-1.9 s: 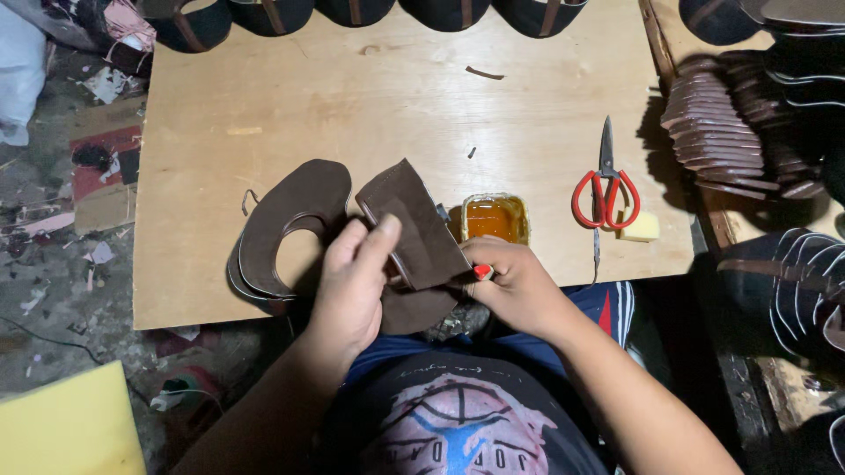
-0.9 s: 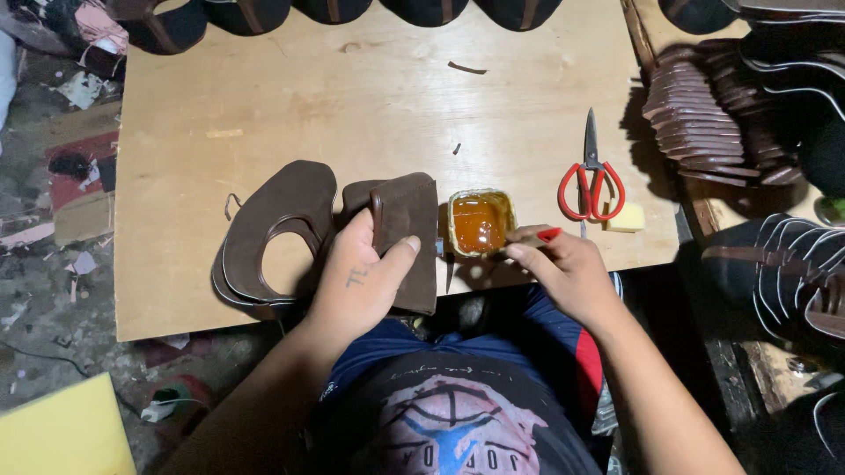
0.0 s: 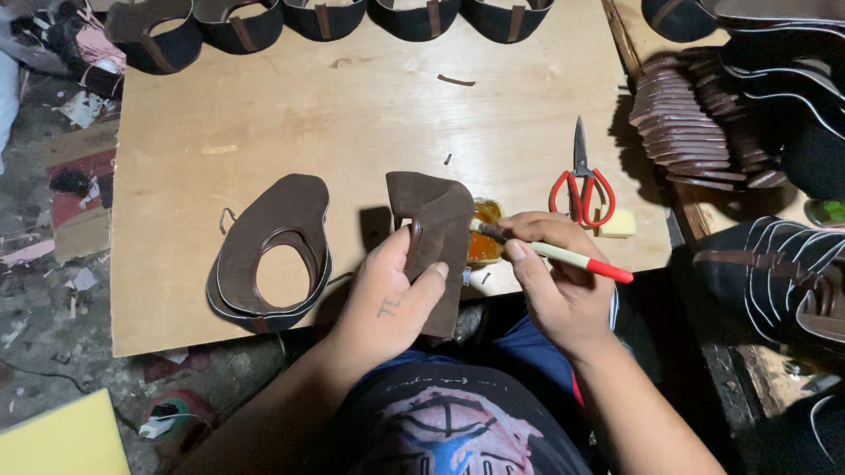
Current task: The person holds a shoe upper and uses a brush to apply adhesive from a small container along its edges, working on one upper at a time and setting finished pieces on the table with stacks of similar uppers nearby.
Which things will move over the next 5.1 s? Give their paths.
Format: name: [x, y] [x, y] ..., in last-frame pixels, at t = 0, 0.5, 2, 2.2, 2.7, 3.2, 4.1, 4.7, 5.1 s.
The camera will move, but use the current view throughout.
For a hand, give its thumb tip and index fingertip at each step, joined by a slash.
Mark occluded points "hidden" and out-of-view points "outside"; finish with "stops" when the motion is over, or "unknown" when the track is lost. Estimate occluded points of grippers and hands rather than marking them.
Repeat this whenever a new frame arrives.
brown and black shoe upper: [433, 237] [428, 239] [410, 241] [413, 238] [413, 234] [393, 229] [429, 213] [434, 225] [432, 256]
glue brush with red-tipped handle: [551, 251] [530, 276] [545, 268] [531, 270] [533, 285] [535, 224] [582, 242] [565, 257] [554, 266]
left hand: [445, 267]/[451, 231] [437, 260]/[441, 223] [431, 279]/[403, 194] [434, 286]/[401, 197] [440, 290]/[431, 232] [412, 263]/[416, 240] [435, 275]/[449, 267] [443, 264]/[456, 263] [443, 268]/[456, 253]
right hand: [520, 254]/[525, 235] [497, 281]/[499, 264] [509, 266]/[515, 247] [503, 271]/[508, 256] [494, 286]/[495, 274] [507, 232]/[511, 218] [544, 257]/[547, 235] [516, 269]/[522, 254] [511, 272]/[516, 253]

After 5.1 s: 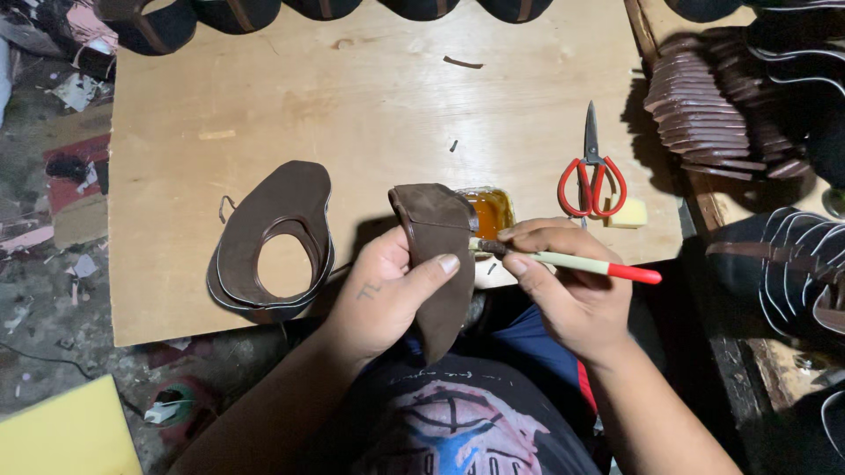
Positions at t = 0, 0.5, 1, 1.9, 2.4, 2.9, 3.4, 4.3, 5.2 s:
brown and black shoe upper: [438, 248] [435, 243] [435, 238] [419, 245] [438, 243] [445, 242] [427, 223] [437, 236] [422, 227]
glue brush with red-tipped handle: [565, 260] [567, 251] [552, 260] [536, 237] [573, 252] [560, 241] [524, 265] [553, 265] [551, 284]
left hand: [450, 261]/[463, 244] [445, 251]/[458, 231] [449, 252]/[454, 215] [430, 266]/[432, 212] [457, 260]/[457, 204] [459, 258]/[457, 205] [449, 240]/[423, 184] [455, 272]/[438, 200] [440, 251]/[417, 198]
right hand: [519, 265]/[525, 246] [527, 262]/[531, 243] [513, 264]/[513, 247] [520, 241]/[520, 229] [536, 253]/[533, 236] [526, 248]/[522, 235] [498, 284]/[517, 237] [528, 262]/[521, 248] [524, 279]/[517, 266]

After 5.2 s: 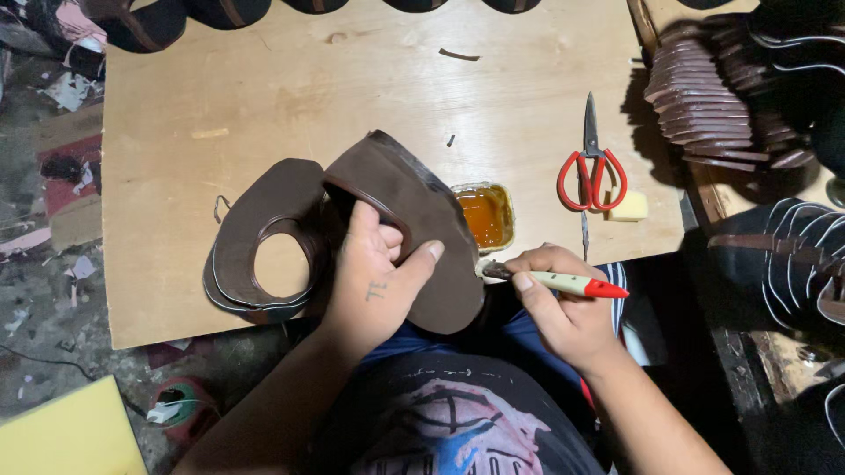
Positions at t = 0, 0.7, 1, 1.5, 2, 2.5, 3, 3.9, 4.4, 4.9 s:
brown and black shoe upper: [419, 224] [422, 245] [420, 242] [412, 245] [368, 220] [378, 240] [407, 246] [408, 242] [401, 223] [413, 224]
glue brush with red-tipped handle: [551, 280] [549, 256] [561, 252] [564, 270] [536, 219] [528, 230] [580, 228] [555, 257] [569, 265] [547, 246]
left hand: [437, 249]/[414, 195] [446, 267]/[457, 237] [440, 266]/[451, 237] [433, 265]/[440, 231] [395, 249]/[381, 187] [403, 266]/[418, 260] [432, 279]/[452, 265] [430, 271]/[446, 251] [425, 247]/[442, 246] [449, 254]/[458, 264]
right hand: [523, 276]/[516, 262] [520, 266]/[529, 231] [545, 248]/[531, 236] [538, 266]/[527, 255] [521, 227]/[522, 214] [515, 234]/[518, 219] [540, 231]/[536, 220] [525, 260]/[521, 252] [528, 267]/[536, 237] [519, 257]/[536, 211]

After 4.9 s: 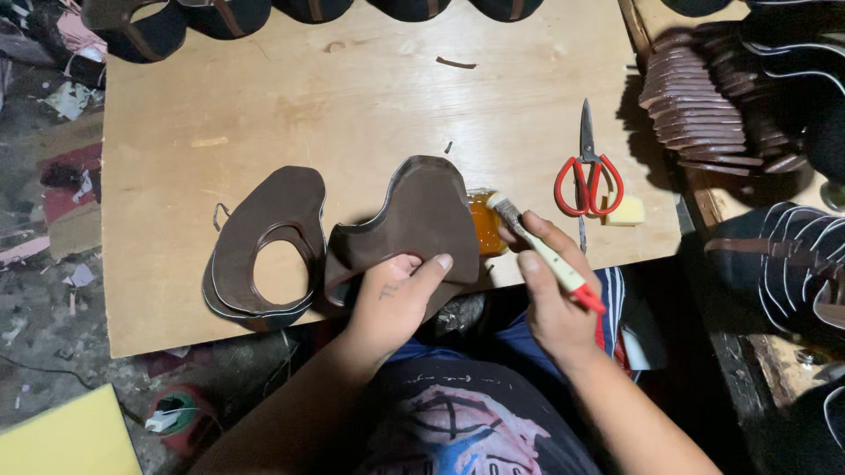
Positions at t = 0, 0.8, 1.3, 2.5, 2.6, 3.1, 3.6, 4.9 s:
brown and black shoe upper: [412, 231] [433, 244] [424, 236] [419, 217] [405, 208] [378, 191] [426, 215] [429, 210]
glue brush with red-tipped handle: [545, 252] [565, 237] [559, 264] [551, 266] [553, 279] [509, 215] [558, 256] [537, 279]
left hand: [448, 260]/[457, 270] [457, 276]/[467, 239] [450, 264]/[454, 258] [439, 244]/[436, 221] [430, 238]/[424, 210] [417, 247]/[405, 197] [436, 248]/[446, 231] [449, 292]/[447, 214]
right hand: [517, 263]/[533, 217] [536, 230]/[527, 209] [530, 265]/[519, 254] [524, 266]/[516, 253] [524, 271]/[515, 259] [489, 224]/[499, 204] [525, 260]/[521, 241] [498, 262]/[502, 246]

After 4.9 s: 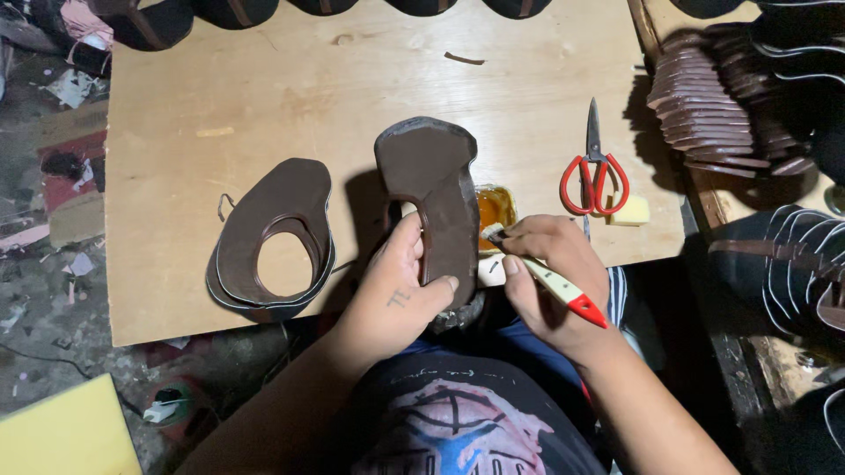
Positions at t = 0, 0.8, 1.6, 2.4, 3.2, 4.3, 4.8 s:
brown and black shoe upper: [436, 205] [421, 207] [436, 228] [437, 226] [408, 194] [491, 215] [513, 190]
glue brush with red-tipped handle: [544, 274] [546, 281] [547, 270] [576, 252] [539, 221] hidden [534, 223]
left hand: [454, 287]/[454, 209] [443, 296]/[424, 209] [434, 246]/[443, 210] [434, 244]/[443, 201] [421, 261]/[429, 224] [394, 266]/[382, 240] [298, 238]/[394, 220]
right hand: [505, 257]/[510, 242] [506, 275]/[506, 260] [513, 265]/[512, 247] [527, 250]/[526, 232] [547, 217]/[535, 235] [522, 221]/[504, 97] [589, 175]/[577, 96]

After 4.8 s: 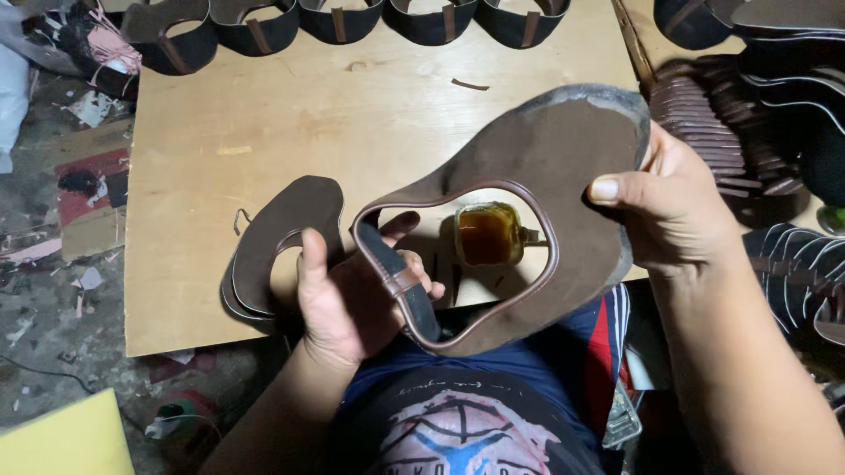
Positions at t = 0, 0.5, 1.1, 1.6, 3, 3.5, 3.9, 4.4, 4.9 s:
brown and black shoe upper: [522, 205] [520, 221] [477, 228] [438, 243] [619, 37] [621, 20] [624, 21] [640, 12] outside
left hand: [318, 248]/[408, 232] [420, 276]/[415, 247] [415, 261]/[392, 216] [370, 232]/[335, 214] [411, 236]/[403, 154] [402, 226]/[397, 168] [389, 221]/[397, 172] [395, 213]/[398, 167] [395, 216]/[399, 166]
right hand: [593, 190]/[580, 119] [591, 231]/[613, 140] [532, 246]/[585, 164] [494, 238]/[546, 182] outside outside outside [593, 75]/[608, 28] [590, 48]/outside

